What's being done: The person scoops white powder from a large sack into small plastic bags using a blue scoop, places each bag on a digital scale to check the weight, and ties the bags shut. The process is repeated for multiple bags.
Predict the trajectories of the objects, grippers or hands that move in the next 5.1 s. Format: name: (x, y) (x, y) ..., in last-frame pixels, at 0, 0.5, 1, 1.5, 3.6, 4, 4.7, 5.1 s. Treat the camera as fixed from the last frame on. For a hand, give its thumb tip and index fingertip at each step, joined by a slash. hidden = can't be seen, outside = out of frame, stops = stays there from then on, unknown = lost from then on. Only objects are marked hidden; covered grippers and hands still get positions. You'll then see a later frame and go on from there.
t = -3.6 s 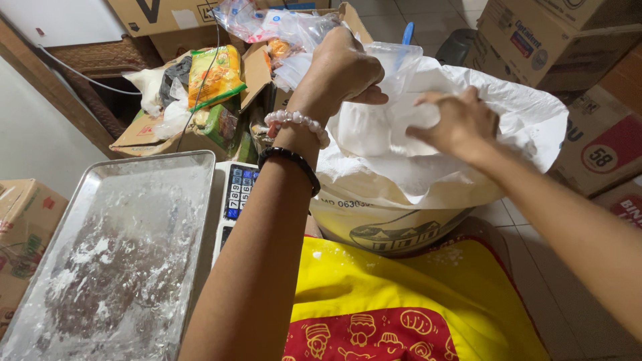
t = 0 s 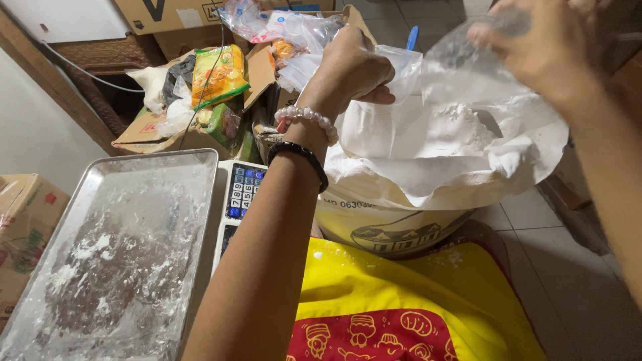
small clear plastic bag of white powder: (373, 112) (373, 115) (377, 111) (373, 107) (233, 84) (166, 120) (74, 206) (79, 209)
clear plastic container: (471, 62) (420, 141) stops
left hand: (385, 69)/(375, 71) (387, 68)/(375, 64) (384, 56)/(355, 75) (361, 82)/(361, 109) outside outside/(7, 50) outside outside
right hand: (477, 32)/outside (420, 53)/(408, 103) (410, 56)/(410, 66) (400, 52)/(399, 56) unknown

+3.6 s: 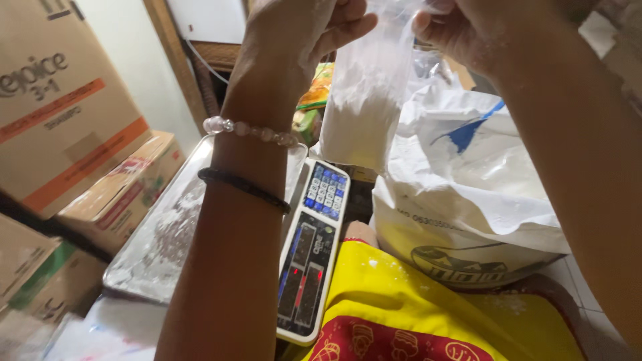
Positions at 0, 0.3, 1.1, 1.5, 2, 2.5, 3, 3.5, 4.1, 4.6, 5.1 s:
small clear plastic bag of white powder: (365, 90) (300, 109) (209, 161) (211, 165) stops
blue plastic scoop: (473, 126) (473, 126) (473, 126) (473, 126) (473, 126) (473, 126) (473, 126) (473, 126) (473, 126) (504, 127) (508, 127)
left hand: outside (239, 16)/(251, 37) (151, 124)/(152, 130) (150, 126)/(154, 145) (150, 124)/(135, 143) (143, 122)/(109, 123) (150, 93)/(126, 84) (274, 100)/(270, 94) (423, 119)/(415, 110) (461, 140)/(462, 129) (450, 146)/(450, 142)

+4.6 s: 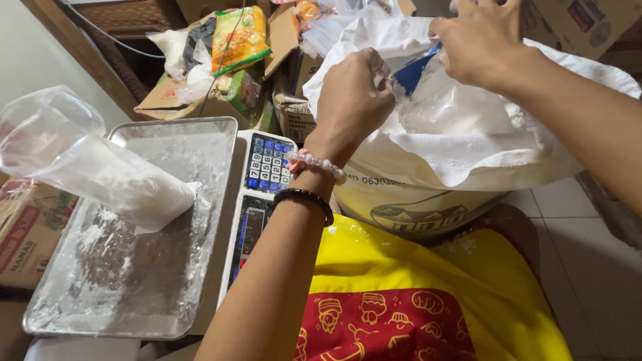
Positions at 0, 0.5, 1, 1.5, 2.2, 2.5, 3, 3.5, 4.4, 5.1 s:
small clear plastic bag of white powder: (105, 172) (105, 172) (105, 172) (105, 172) (105, 172) (105, 172) (105, 172) (105, 172) (105, 172) (88, 170)
blue plastic scoop: (423, 65) (427, 65) (398, 102) (380, 121) (420, 91) (414, 84) (351, 89) (148, 120) outside outside
left hand: (384, 87)/(384, 72) (375, 95)/(375, 91) (366, 96)/(367, 91) (355, 96)/(355, 89) (344, 83)/(344, 77) (330, 80)/(327, 74) (279, 76)/(282, 67) (139, 97)/(150, 77) outside outside
right hand: (443, 59)/(433, 35) (443, 66)/(447, 49) (409, 102)/(419, 86) (388, 117)/(405, 105) (452, 89)/(466, 98) (451, 80)/(462, 89) (410, 70)/(416, 80) (284, 71)/(298, 76) (61, 56)/(105, 46) (33, 53)/(71, 27)

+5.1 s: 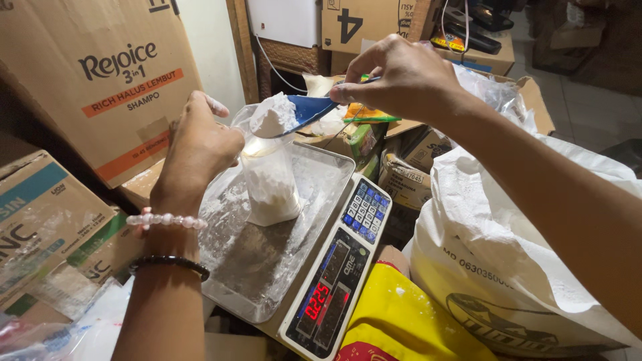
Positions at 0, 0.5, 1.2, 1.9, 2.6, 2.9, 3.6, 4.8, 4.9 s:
small clear plastic bag of white powder: (268, 168) (265, 171) (265, 169) (284, 174) stops
blue plastic scoop: (314, 105) (280, 108) (281, 82) (343, 70) (470, 115) (558, 174) (542, 224) (518, 166) (500, 160)
left hand: (227, 135)/(220, 115) (225, 141)/(219, 116) (234, 128)/(220, 115) (274, 85)/(264, 72) (372, 117)/(372, 102) (450, 164)/(444, 153) (511, 211)/(507, 198) (438, 151)/(445, 133) (415, 145)/(423, 125)
right hand: (333, 98)/(351, 88) (287, 79)/(294, 67) (290, 71)/(300, 39) (379, 67)/(402, 48) (512, 112)/(535, 106) (595, 179)/(624, 171) (564, 232)/(583, 231) (559, 177)/(569, 187) (539, 171)/(552, 180)

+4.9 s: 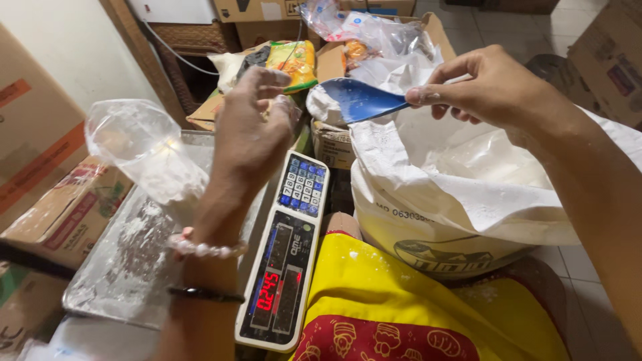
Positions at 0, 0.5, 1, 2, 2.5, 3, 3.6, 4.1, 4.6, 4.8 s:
small clear plastic bag of white powder: (160, 168) (160, 168) (160, 168) (146, 175) (152, 174) stops
blue plastic scoop: (375, 100) (241, 110) (113, 98) outside outside (30, 86) (78, 81) (231, 88) (387, 107) (444, 111)
left hand: (280, 105)/(286, 81) (153, 119)/(161, 94) (37, 120)/(39, 107) (46, 136)/(38, 122) (42, 137)/(32, 118) (41, 125)/(32, 110) (51, 100)/(47, 82) (199, 89)/(204, 67) (327, 102)/(337, 85) (366, 109)/(374, 93)
right hand: (409, 103)/(425, 108) (307, 94)/(329, 95) (191, 75)/(220, 69) (85, 75)/(93, 71) (120, 64)/(127, 48) (145, 64)/(160, 37) (186, 63)/(207, 38) (293, 76)/(315, 51) (401, 102)/(423, 88) (456, 107)/(468, 97)

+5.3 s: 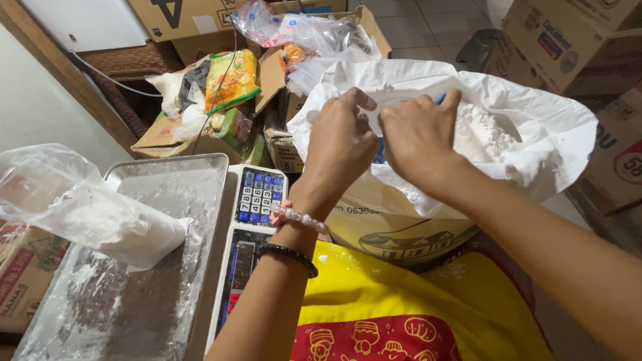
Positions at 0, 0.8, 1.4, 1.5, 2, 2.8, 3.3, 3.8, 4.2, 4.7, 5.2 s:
small clear plastic bag of white powder: (95, 213) (95, 213) (95, 213) (95, 213) (95, 213) (95, 213) (87, 209) (82, 211) stops
blue plastic scoop: (406, 125) (362, 153) stops
left hand: (359, 128)/(367, 108) (419, 115)/(418, 119) (337, 86)/(346, 108) (344, 92)/(346, 109) (247, 106)/(260, 115) (152, 282)/(112, 184) (69, 262)/(84, 262) outside outside outside outside
right hand: (401, 131)/(395, 138) (364, 161)/(364, 111) (341, 132)/(345, 124) (332, 141)/(331, 120) (275, 166)/(256, 137) (159, 201)/(133, 186) (81, 181)/(88, 181) (60, 168)/(59, 182) (33, 156)/(41, 166) (22, 162)/(49, 147) (22, 121)/(18, 135)

